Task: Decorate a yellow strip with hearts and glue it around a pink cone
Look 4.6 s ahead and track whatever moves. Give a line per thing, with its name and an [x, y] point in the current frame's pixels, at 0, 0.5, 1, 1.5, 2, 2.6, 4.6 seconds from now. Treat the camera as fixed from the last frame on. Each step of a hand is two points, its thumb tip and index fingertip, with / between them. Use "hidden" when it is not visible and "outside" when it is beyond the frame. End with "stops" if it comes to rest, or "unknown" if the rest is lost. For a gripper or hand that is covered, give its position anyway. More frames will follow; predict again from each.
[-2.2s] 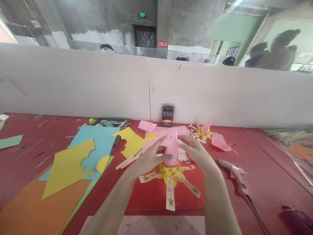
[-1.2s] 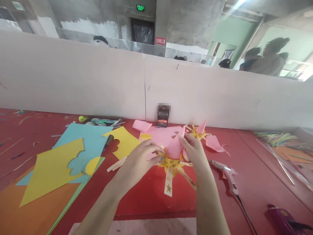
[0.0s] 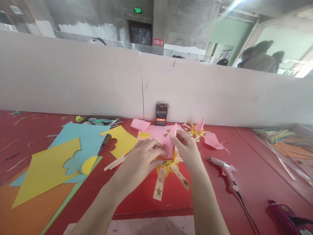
pink paper cone hat with yellow band and strips: [168, 151] [169, 134] [167, 136] [167, 136] [167, 136] [167, 136] [163, 145]
left hand: [164, 158]/[167, 158] [152, 138]/[150, 137] [156, 141]/[152, 152] [157, 141]/[146, 153] [156, 140]/[149, 153] [156, 140]/[151, 153] [154, 140]/[158, 146]
right hand: [173, 133]/[168, 132] [188, 129]/[186, 127] [185, 130]/[182, 127] [184, 130]/[183, 128] [184, 131]/[183, 128] [184, 130]/[182, 127] [172, 141]/[177, 148]

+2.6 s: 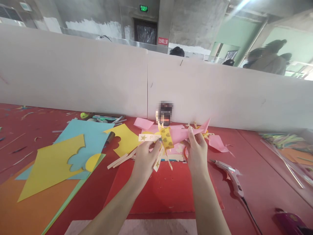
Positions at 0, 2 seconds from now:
pink paper cone hat with yellow band and strips: [173, 136] [168, 145]
left hand: [161, 140]/[156, 153] [159, 140]/[163, 146]
right hand: [191, 131]/[188, 128] [178, 141]/[182, 149]

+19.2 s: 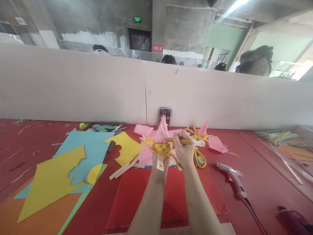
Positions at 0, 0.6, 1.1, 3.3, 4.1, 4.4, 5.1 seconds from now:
pink paper cone hat with yellow band and strips: [162, 140] [157, 140] [159, 140] [171, 143] [207, 118] [201, 129] [205, 132]
gold marker pen: [180, 141] [193, 138] [192, 139] hidden hidden hidden hidden
left hand: [158, 143]/[160, 142] [152, 144]/[152, 136] [154, 145]/[152, 136] unknown
right hand: [175, 134]/[179, 144] [185, 128]/[186, 138] [192, 142]/[191, 134] [185, 128]/[182, 130] [215, 105]/[213, 107] [207, 116]/[207, 118] [180, 142]/[176, 142]

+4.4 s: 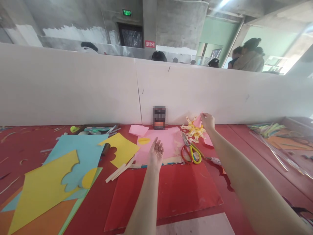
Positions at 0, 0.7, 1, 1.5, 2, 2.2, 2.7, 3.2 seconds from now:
hot glue gun: [218, 163] [218, 163] [218, 163] [218, 163] [218, 163] [218, 163] [229, 168] [237, 171]
left hand: [156, 142]/[157, 138] [168, 149]/[168, 146] [157, 163]/[157, 154] [159, 164]/[158, 156] stops
right hand: [201, 113]/[201, 115] [175, 141]/[172, 141] [164, 155]/[162, 148] [173, 155]/[173, 149] [181, 151]/[185, 146] [181, 153]/[180, 147] [228, 169]/[233, 169] [240, 172]/[242, 173]

